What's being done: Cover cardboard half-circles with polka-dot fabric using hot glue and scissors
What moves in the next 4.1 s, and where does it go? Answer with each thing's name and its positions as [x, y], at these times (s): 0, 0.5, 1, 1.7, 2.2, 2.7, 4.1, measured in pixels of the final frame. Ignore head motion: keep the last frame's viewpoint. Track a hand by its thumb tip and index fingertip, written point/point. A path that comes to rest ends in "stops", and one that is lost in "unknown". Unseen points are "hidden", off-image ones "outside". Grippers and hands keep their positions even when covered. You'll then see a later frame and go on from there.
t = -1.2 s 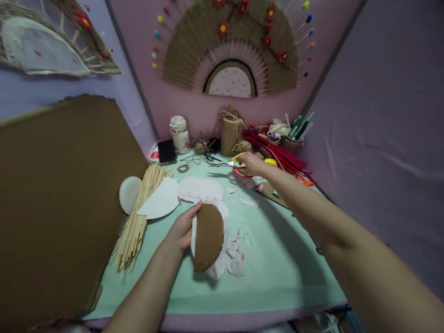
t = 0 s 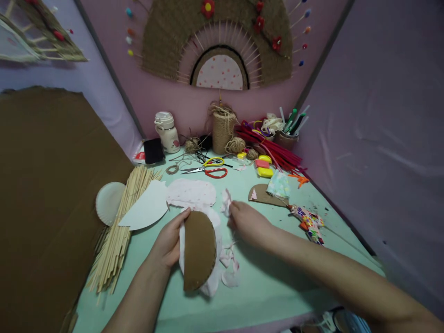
cardboard half-circle with fabric backing: [199, 251] [199, 250] [199, 248] [187, 238] [193, 242] [210, 236] [236, 234]
polka-dot fabric scraps: [230, 265] [230, 265] [230, 265] [225, 282] hidden hidden hidden
left hand: [193, 212]/[199, 214] [193, 213]/[200, 215] [192, 211]/[198, 212] [176, 207]/[183, 205] [182, 208]/[188, 206] [184, 211]/[194, 206] [232, 250]/[233, 225]
right hand: [231, 217]/[231, 214] [250, 194]/[251, 194] [233, 178]/[233, 172] [211, 291]/[205, 256] unknown

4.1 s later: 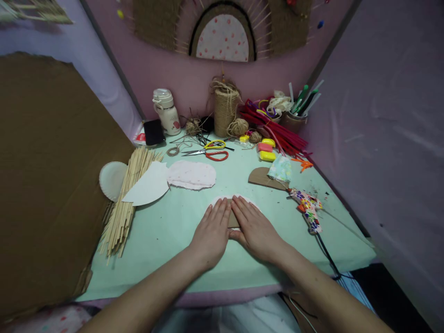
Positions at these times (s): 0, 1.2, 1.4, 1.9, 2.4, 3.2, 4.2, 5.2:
cardboard half-circle with fabric backing: [232, 213] [243, 182] [239, 184] stops
plain cardboard half-circle: [264, 178] [277, 130] [279, 151] [237, 233] [228, 240] [225, 237] [305, 214] [223, 230]
oval polka-dot fabric piece: [192, 175] [192, 175] [192, 175] [192, 175] [192, 175] [192, 173] [224, 219] [219, 209]
pale green tissue packet: [280, 168] [277, 158] stops
left hand: [227, 227]/[230, 205] [239, 186]/[241, 173] [239, 184]/[224, 157] [215, 221]/[216, 214] [221, 244]/[221, 223] [200, 179]/[199, 179] [261, 267]/[253, 232] [215, 262]/[219, 251]
right hand: [227, 232]/[228, 203] [283, 124]/[282, 122] [296, 158]/[295, 154] [250, 229]/[251, 213] [235, 244]/[230, 220] [232, 249]/[231, 220] [294, 221]/[289, 211] [226, 257]/[218, 218]

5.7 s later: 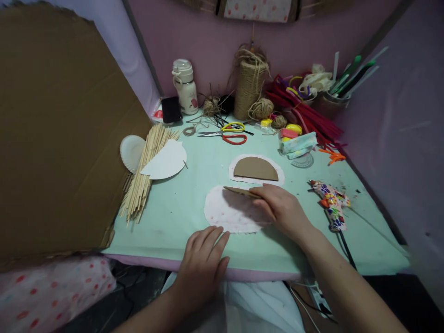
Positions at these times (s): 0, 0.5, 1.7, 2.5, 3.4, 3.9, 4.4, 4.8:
plain cardboard half-circle: [246, 193] [237, 209] [238, 206] [245, 207] [242, 207] [242, 208] [239, 207] [237, 206]
left hand: [225, 255]/[230, 236] [226, 254]/[230, 236] [218, 223]/[224, 212] [236, 219]/[238, 199] [233, 219]/[235, 201] [229, 211]/[234, 202] [226, 207]/[236, 201] [215, 224]/[219, 193]
right hand: [255, 202]/[250, 193] [235, 188]/[233, 194] [270, 226]/[263, 215] [265, 245]/[260, 230] [265, 249]/[261, 233] [266, 249]/[262, 232] [248, 227]/[240, 217] [242, 224]/[238, 216]

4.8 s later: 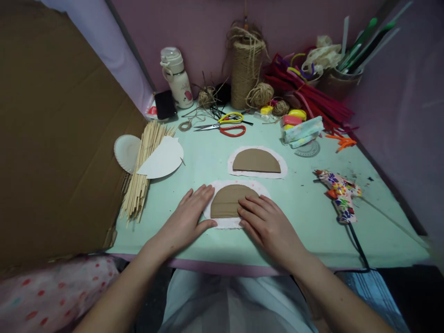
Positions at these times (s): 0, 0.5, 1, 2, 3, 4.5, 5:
plain cardboard half-circle: [235, 202] [235, 202] [236, 203] [243, 201] [187, 174] [194, 191] [205, 204]
colorful patterned hot glue gun: [340, 191] [340, 191] [340, 191] [340, 191] [339, 187] [294, 196] [264, 216]
left hand: [214, 220]/[216, 189] [214, 221]/[216, 189] [214, 220]/[216, 190] [238, 215]/[243, 192] [181, 176]/[195, 156] [187, 210]/[200, 165] [203, 230]/[213, 174]
right hand: [241, 220]/[237, 211] [238, 223]/[236, 211] [236, 225]/[236, 211] [269, 235]/[264, 225] [337, 195]/[350, 205] [276, 216]/[279, 221] [243, 242]/[232, 222]

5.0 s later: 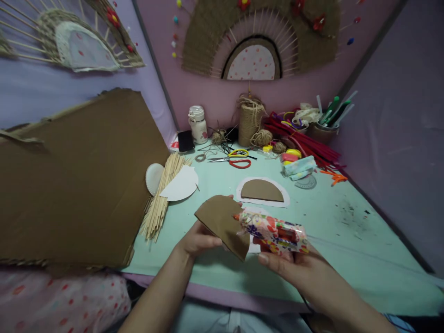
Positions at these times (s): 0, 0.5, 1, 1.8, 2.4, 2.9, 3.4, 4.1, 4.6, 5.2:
plain cardboard half-circle: [224, 222] [232, 231] [232, 235] [234, 237] [233, 236] [232, 235] [230, 233] [227, 227] [226, 226] [225, 222]
colorful patterned hot glue gun: [273, 233] [262, 234] [259, 236] [268, 225] [277, 225] [282, 227] [280, 231] [283, 243] [288, 250] [287, 260]
left hand: [223, 244]/[230, 198] [231, 256]/[241, 206] [230, 260]/[243, 214] [231, 262]/[244, 216] [225, 259]/[241, 213] [222, 255]/[239, 211] [220, 253]/[238, 213] [220, 245]/[233, 204] [220, 244]/[232, 203] [220, 240]/[231, 199]
right hand: [257, 253]/[247, 239] [247, 247]/[237, 239] [242, 249]/[243, 256] [251, 240]/[242, 227] [264, 236]/[253, 225] [266, 240]/[257, 225] [267, 242]/[258, 233] [269, 252]/[262, 245] [273, 263]/[266, 258] [272, 269]/[264, 255]

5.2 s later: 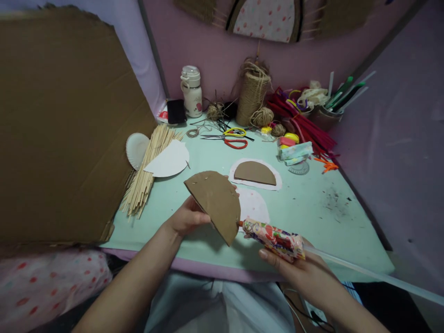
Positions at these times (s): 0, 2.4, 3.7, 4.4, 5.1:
plain cardboard half-circle: [216, 202] [223, 203] [229, 213] [228, 209] [225, 202]
colorful patterned hot glue gun: [275, 240] hidden [275, 222] [273, 222] [302, 217]
left hand: [210, 220]/[224, 178] [227, 235]/[225, 179] [231, 245]/[237, 188] [230, 239]/[232, 184] [229, 225]/[225, 179]

